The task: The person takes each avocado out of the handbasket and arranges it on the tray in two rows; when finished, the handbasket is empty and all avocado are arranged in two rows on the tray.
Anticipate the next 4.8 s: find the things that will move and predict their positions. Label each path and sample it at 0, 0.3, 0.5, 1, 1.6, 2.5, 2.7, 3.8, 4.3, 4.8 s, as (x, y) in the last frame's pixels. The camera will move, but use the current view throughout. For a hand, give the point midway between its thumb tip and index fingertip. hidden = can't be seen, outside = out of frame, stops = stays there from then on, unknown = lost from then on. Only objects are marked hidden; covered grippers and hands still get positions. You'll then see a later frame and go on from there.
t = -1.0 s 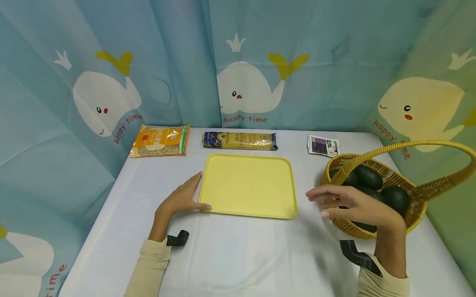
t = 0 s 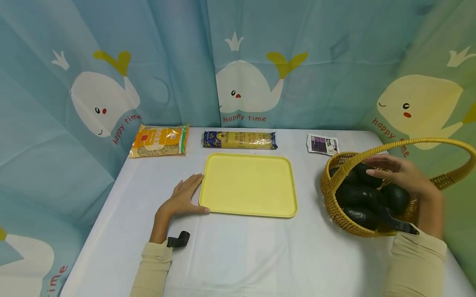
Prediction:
dark green avocado: (367, 175) (367, 175) (367, 175) (366, 175) (364, 174) (370, 173) (373, 172) (391, 167) (398, 170) (402, 172)
right hand: (379, 167) (380, 165) (380, 168) (376, 170) (373, 171) (378, 171) (381, 169) (410, 164) (413, 166) (418, 167)

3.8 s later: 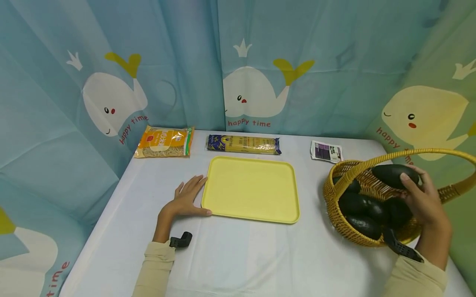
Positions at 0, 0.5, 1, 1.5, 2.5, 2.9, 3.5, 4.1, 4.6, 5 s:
dark green avocado: (395, 176) (402, 179) (406, 181) (416, 187) (381, 206) (353, 212) (303, 199) (270, 183) (250, 177) (237, 172)
right hand: (415, 173) (418, 175) (422, 176) (435, 179) (395, 195) (361, 200) (313, 194) (279, 177) (260, 171) (246, 166)

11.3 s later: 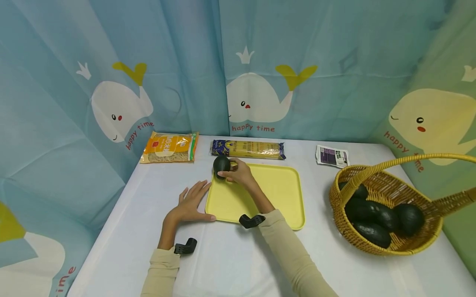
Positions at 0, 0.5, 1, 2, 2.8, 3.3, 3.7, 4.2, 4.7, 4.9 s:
right hand: (233, 166) (233, 166) (236, 166) (244, 162) (273, 174) (329, 206) (381, 207) (385, 180) (370, 184) (368, 186)

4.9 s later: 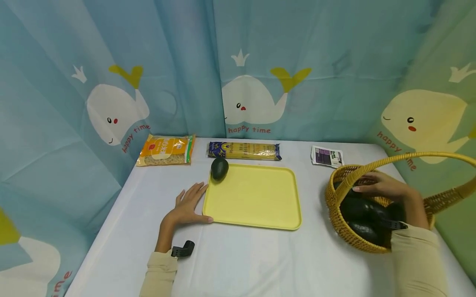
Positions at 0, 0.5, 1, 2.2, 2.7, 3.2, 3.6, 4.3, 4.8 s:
dark green avocado: (350, 191) (352, 189) (360, 188) (377, 177) (382, 182) (387, 189) (392, 195) (382, 208) (349, 206)
right hand: (362, 185) (357, 189) (362, 184) (392, 171) unknown

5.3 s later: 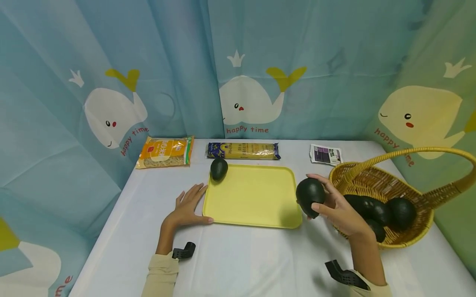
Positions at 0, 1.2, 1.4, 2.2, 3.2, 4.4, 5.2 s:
dark green avocado: (310, 196) (265, 179) (259, 177) (251, 170) stops
right hand: (320, 189) (268, 172) (264, 170) (258, 163) (255, 164) stops

